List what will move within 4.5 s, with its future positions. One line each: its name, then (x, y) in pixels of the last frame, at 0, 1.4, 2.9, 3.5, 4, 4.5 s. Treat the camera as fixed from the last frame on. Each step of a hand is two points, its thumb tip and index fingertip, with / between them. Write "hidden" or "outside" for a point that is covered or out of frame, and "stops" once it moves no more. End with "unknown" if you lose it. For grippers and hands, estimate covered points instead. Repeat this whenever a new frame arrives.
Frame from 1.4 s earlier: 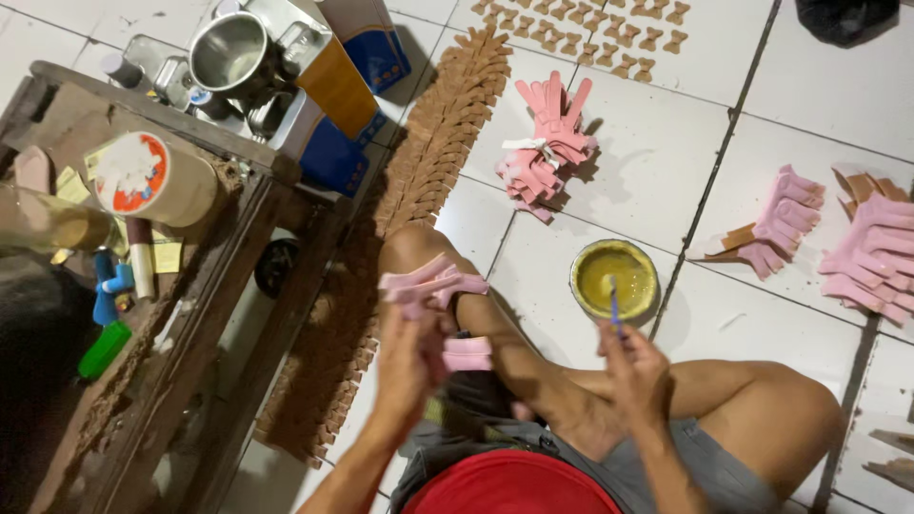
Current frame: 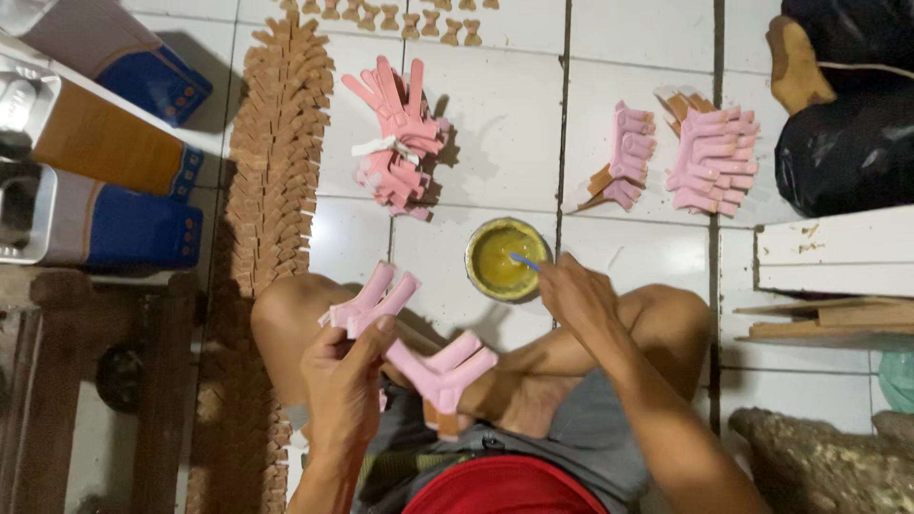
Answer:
blue toothbrush: (531, 264) (580, 321) (517, 269) (697, 266) (568, 307) (596, 310)
pair of light pink sandal straps: (404, 357) (482, 377) (378, 317) (414, 316) (438, 313) (418, 306)
left hand: (385, 318)/(387, 303) (477, 334)/(481, 287) (397, 324)/(407, 306) (465, 331)/(466, 297) (487, 344)/(497, 308) (480, 319)/(478, 276)
right hand: (544, 280)/(541, 275) (602, 339)/(593, 311) (531, 278)/(525, 264) (709, 301)/(698, 283) (584, 323)/(573, 294) (617, 330)/(609, 303)

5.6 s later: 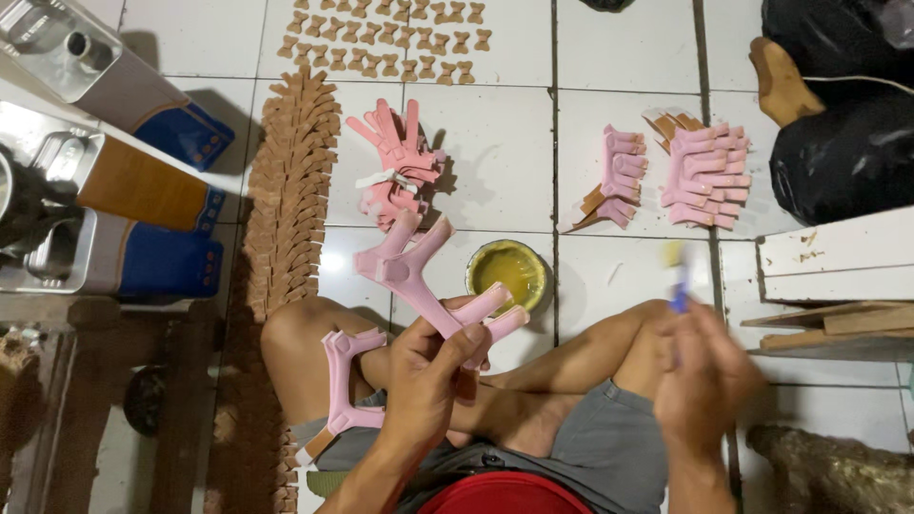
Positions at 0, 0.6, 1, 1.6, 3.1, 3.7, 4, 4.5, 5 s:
blue toothbrush: (680, 288) (558, 343) (563, 332) (677, 315) (664, 325) (680, 299) (675, 286) (580, 274) (527, 331)
pair of light pink sandal straps: (433, 307) (505, 296) (505, 297) (586, 189) (602, 189) (611, 178) stops
pair of light pink sandal straps: (340, 384) (340, 384) (340, 384) (340, 384) (340, 384) (340, 384) (340, 384) (335, 379) (416, 337)
left hand: (473, 330)/(483, 304) (514, 310)/(521, 286) (513, 314)/(525, 300) (562, 209)/(564, 212) (582, 208)/(574, 195) (510, 266)/(508, 239) (348, 331)/(341, 298) (343, 393)/(314, 388) (403, 307)/(416, 303)
right hand: (685, 316)/(678, 291) (537, 352)/(535, 342) (540, 342)/(537, 341) (667, 325)/(666, 314) (655, 328)/(663, 321) (672, 315)/(673, 303) (678, 308)/(679, 297) (588, 300)/(580, 290) (522, 357)/(519, 337)

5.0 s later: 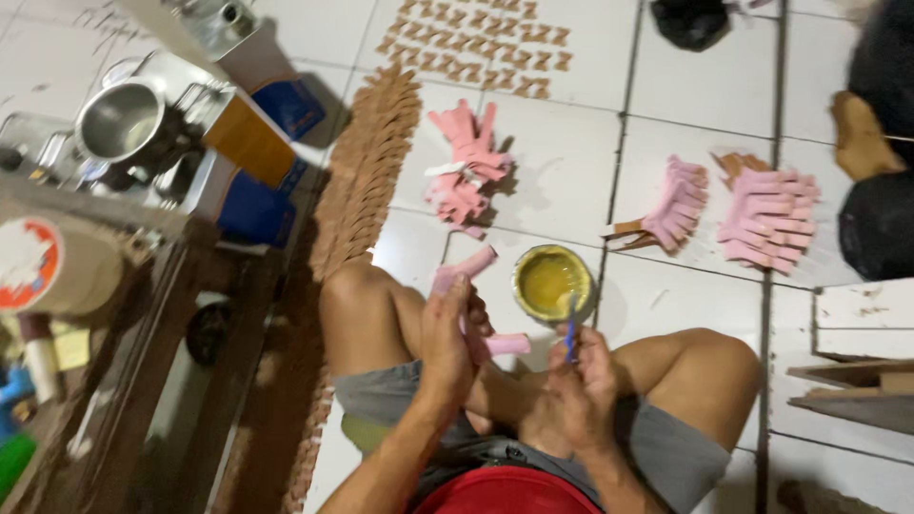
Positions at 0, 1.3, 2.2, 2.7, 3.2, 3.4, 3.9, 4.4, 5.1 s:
blue toothbrush: (571, 331) (634, 312) (603, 314) (661, 299) (603, 323) (624, 330) (655, 313) (677, 305) (613, 328)
pair of light pink sandal straps: (468, 311) (466, 291) (529, 373) (521, 352) (544, 353) (541, 355) (532, 341) (514, 328) (495, 300)
left hand: (461, 283)/(472, 283) (453, 287)/(473, 268) (529, 331)/(548, 293) (519, 316)/(532, 277) (533, 307)/(543, 271) (535, 309)/(543, 272) (528, 296)/(537, 261) (512, 293)/(524, 261) (535, 343)/(548, 315)
right hand: (563, 354)/(562, 336) (666, 332)/(662, 313) (624, 340)/(622, 313) (669, 329)/(669, 301) (628, 344)/(627, 319) (638, 343)/(638, 315) (662, 338)/(647, 312) (660, 333)/(658, 310) (626, 357)/(621, 325)

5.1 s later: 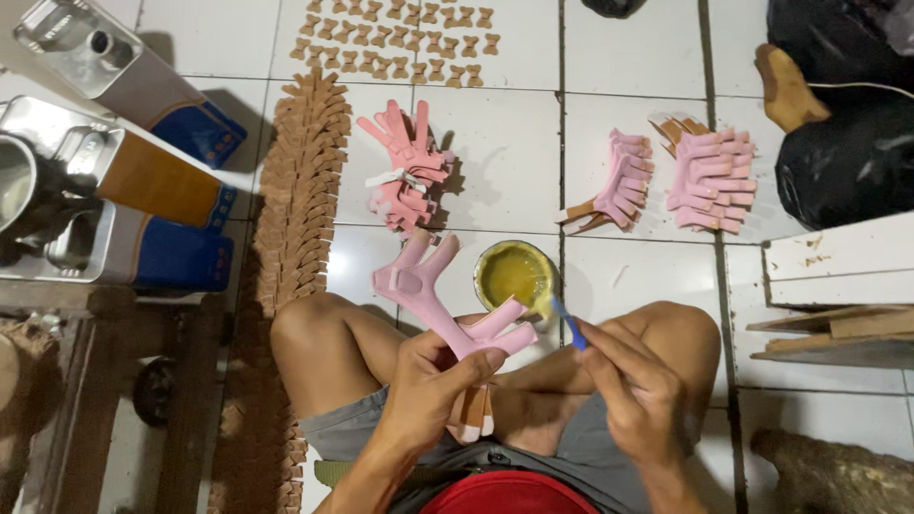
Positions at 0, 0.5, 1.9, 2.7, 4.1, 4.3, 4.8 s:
blue toothbrush: (571, 326) (568, 322) (628, 297) (596, 340) (638, 315) (656, 296) (562, 375)
pair of light pink sandal straps: (444, 324) (458, 327) (432, 323) (443, 314) (466, 291) (487, 277) (530, 278)
left hand: (495, 358)/(505, 323) (509, 369)/(519, 333) (478, 358)/(490, 317) (501, 340)/(505, 293) (485, 310)/(494, 290) (494, 296)/(501, 292) (535, 287)/(536, 271)
right hand: (587, 353)/(578, 321) (594, 342)/(587, 314) (640, 325)/(638, 294) (603, 356)/(598, 328) (652, 346)/(650, 323) (663, 324)/(665, 306) (541, 365)/(547, 366)

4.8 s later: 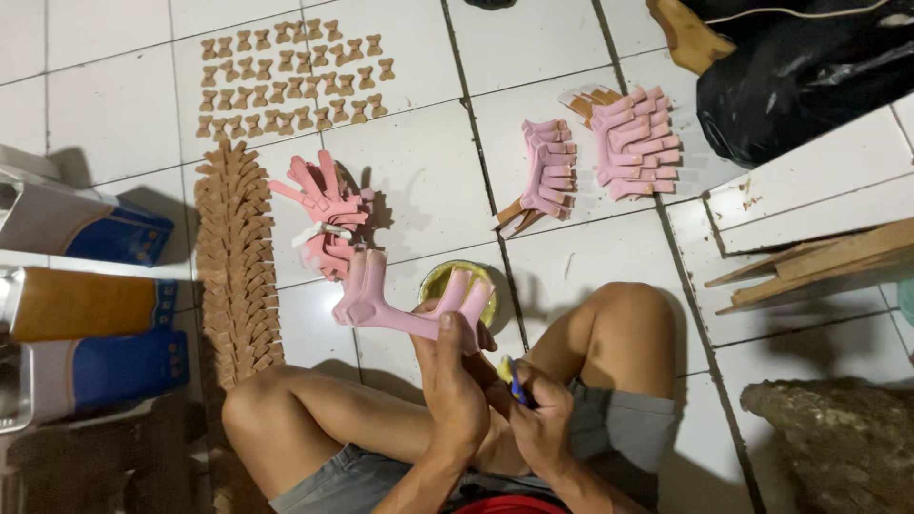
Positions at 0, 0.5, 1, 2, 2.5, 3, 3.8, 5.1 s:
blue toothbrush: (516, 385) (580, 355) (657, 290) (669, 316) (672, 304) (651, 275) (531, 272) (506, 280)
pair of light pink sandal straps: (408, 323) (409, 303) (488, 208) (524, 171) stops
bundle of salmon pink straps: (326, 221) (326, 221) (326, 221) (326, 221) (326, 221) (326, 221) (329, 241) (338, 285)
white tie strip: (316, 233) (316, 233) (316, 233) (316, 233) (316, 233) (316, 233) (329, 251) hidden
left hand: (444, 316)/(451, 296) (429, 305)/(440, 303) (491, 242)/(491, 245) (526, 193)/(515, 185) (462, 189)/(449, 175) (284, 213)/(274, 211) (349, 250)/(327, 242) (355, 293)/(348, 293)
right hand: (493, 381)/(499, 381) (558, 356)/(557, 340) (643, 294)/(649, 279) (646, 311)/(646, 302) (649, 302)/(645, 295) (639, 281)/(636, 275) (538, 284)/(534, 272) (353, 287)/(350, 285)

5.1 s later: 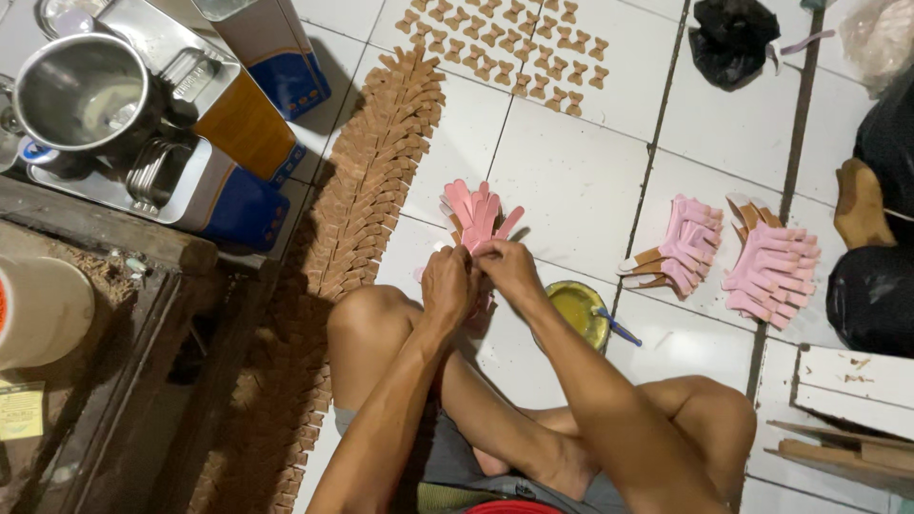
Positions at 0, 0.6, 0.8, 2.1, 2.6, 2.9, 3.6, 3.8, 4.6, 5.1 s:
bundle of salmon pink straps: (476, 250) (482, 250) (475, 253) (483, 258) (485, 264) (486, 264) (486, 268) (479, 266) (411, 336) (228, 359)
white tie strip: hidden hidden hidden (483, 270) (483, 279) (489, 275) (502, 281) (493, 272) (537, 321) (600, 345)
left hand: (475, 263)/(467, 260) (468, 270)/(465, 262) (459, 265)/(454, 263) (464, 257)/(464, 252) (457, 269)/(455, 269) (472, 273)/(470, 254) (480, 285)/(468, 256) (479, 273)/(463, 274) (416, 381)/(435, 351) (329, 437)/(358, 382)
right hand: (473, 256)/(469, 252) (479, 275)/(480, 272) (476, 275)/(474, 272) (484, 272)/(484, 264) (483, 276)/(482, 273) (490, 270)/(489, 267) (483, 287)/(482, 274) (476, 272)/(478, 262) (543, 313)/(534, 308) (586, 338)/(571, 330)

